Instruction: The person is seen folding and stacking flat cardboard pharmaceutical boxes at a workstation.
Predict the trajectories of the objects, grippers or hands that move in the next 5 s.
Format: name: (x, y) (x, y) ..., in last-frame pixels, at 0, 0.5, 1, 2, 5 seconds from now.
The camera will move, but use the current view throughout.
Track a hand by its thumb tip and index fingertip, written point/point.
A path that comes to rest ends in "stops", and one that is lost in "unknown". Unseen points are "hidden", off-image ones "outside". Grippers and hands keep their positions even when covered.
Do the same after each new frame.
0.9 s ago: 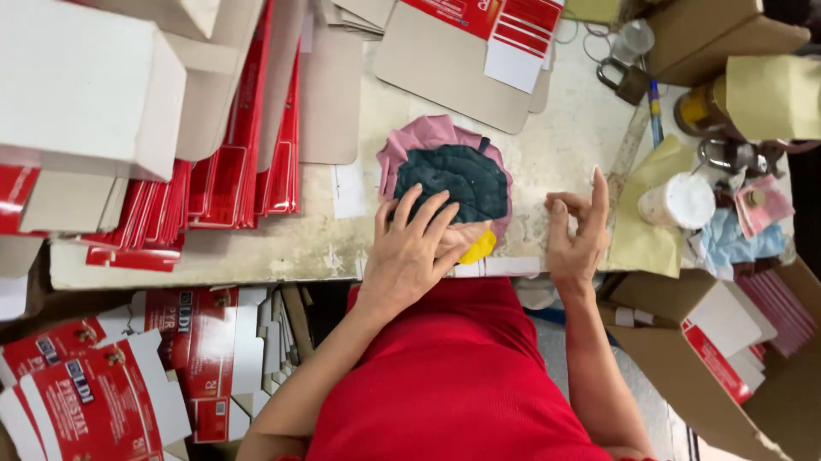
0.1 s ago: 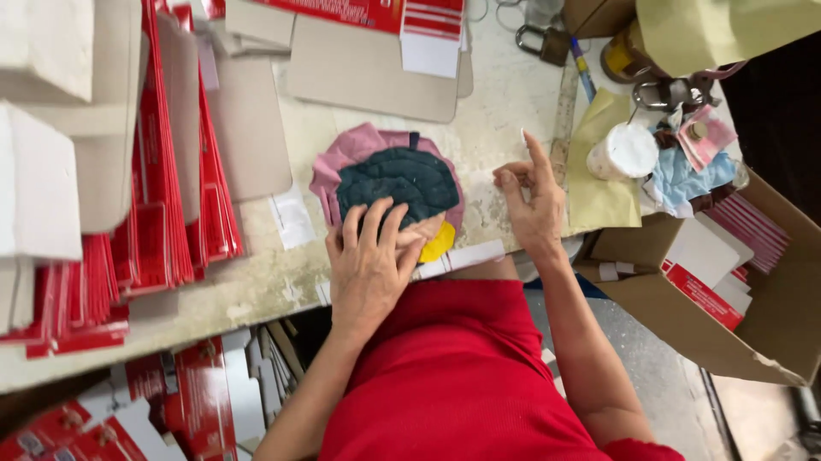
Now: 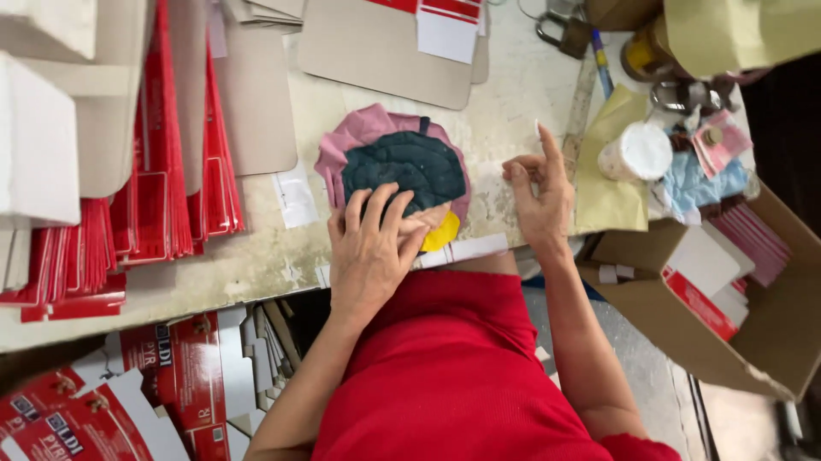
bundle of pink, dark green and yellow cloth pads: (395, 175) (384, 192) (377, 212) (315, 215) (258, 202)
stack of flat red and white cartons: (77, 425) (77, 425) (77, 425) (77, 425) outside
left hand: (424, 235)/(408, 199) (409, 230)/(398, 199) (397, 244)/(379, 223) (349, 243)/(344, 210) outside
right hand: (514, 173)/(540, 131) (439, 66)/outside (441, 36)/outside (463, 36)/outside unknown

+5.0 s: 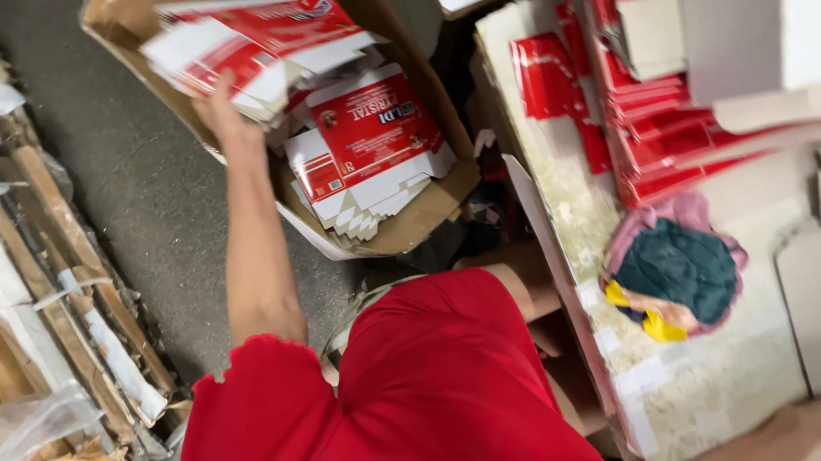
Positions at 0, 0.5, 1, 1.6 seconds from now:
stack of flat red and white cartons: (257, 45) (396, 105) outside outside

